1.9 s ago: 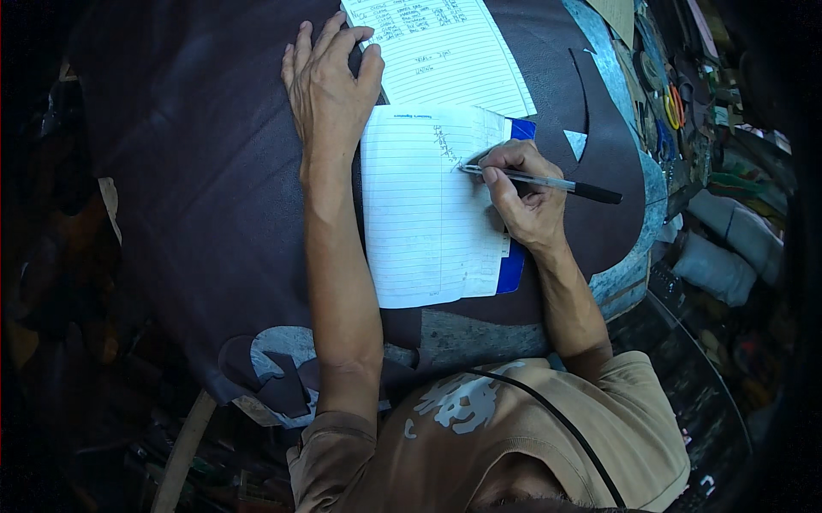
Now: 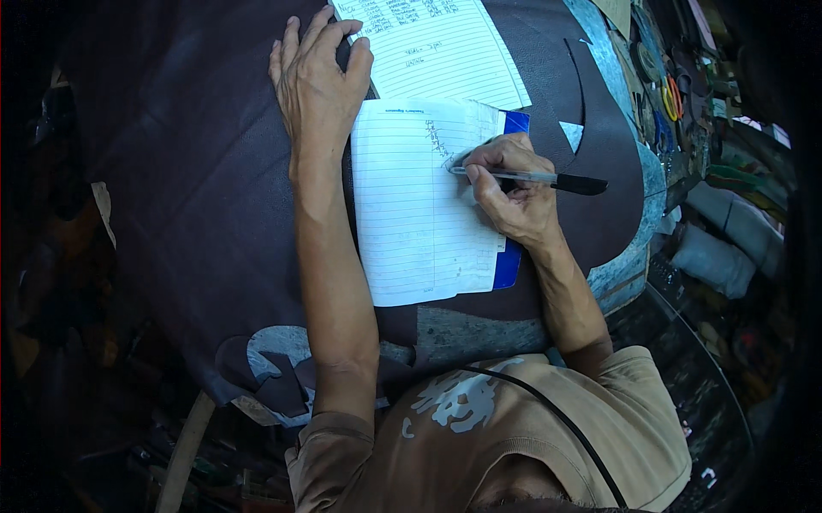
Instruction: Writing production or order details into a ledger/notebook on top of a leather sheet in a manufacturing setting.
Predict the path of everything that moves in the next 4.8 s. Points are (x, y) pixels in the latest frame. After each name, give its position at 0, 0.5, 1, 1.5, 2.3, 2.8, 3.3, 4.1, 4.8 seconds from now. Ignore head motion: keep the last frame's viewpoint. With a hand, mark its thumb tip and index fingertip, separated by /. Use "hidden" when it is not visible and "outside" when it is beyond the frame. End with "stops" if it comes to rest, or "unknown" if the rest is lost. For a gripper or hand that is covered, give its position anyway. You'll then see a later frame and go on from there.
ballpoint pen with black cap: (530, 177) (536, 173) (529, 178) (557, 163) (544, 165) (545, 168) (544, 168) (549, 171) (539, 178)
right hand: (469, 172)/(468, 167) (477, 166)/(474, 162) (470, 169)/(470, 164) (519, 134)/(511, 114) (510, 136)/(504, 111) (507, 139)/(501, 114) (507, 138)/(501, 114) (512, 140)/(502, 119) (483, 160)/(481, 153)

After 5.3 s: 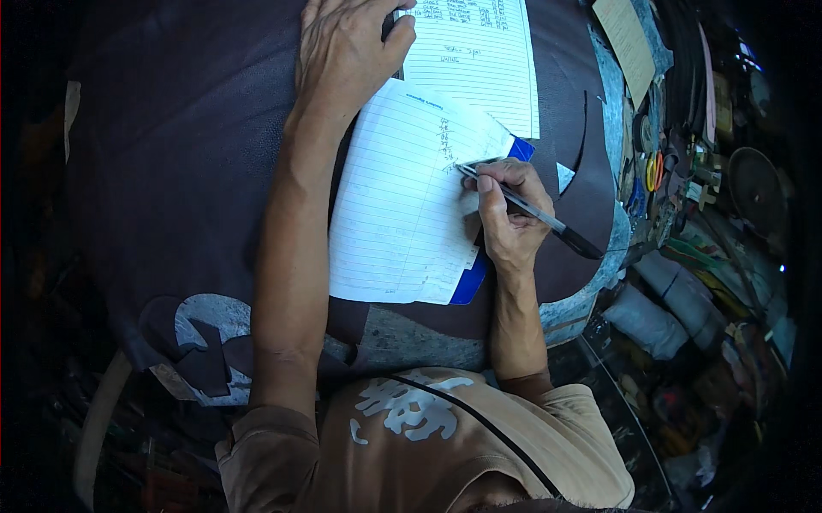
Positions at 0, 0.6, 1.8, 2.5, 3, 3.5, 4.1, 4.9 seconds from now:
ballpoint pen with black cap: (530, 209) (525, 211) (515, 200) (532, 195) stops
right hand: (478, 179)/(478, 175) (473, 180)/(474, 179) (471, 171)/(474, 156) (509, 159)/(510, 127) stops

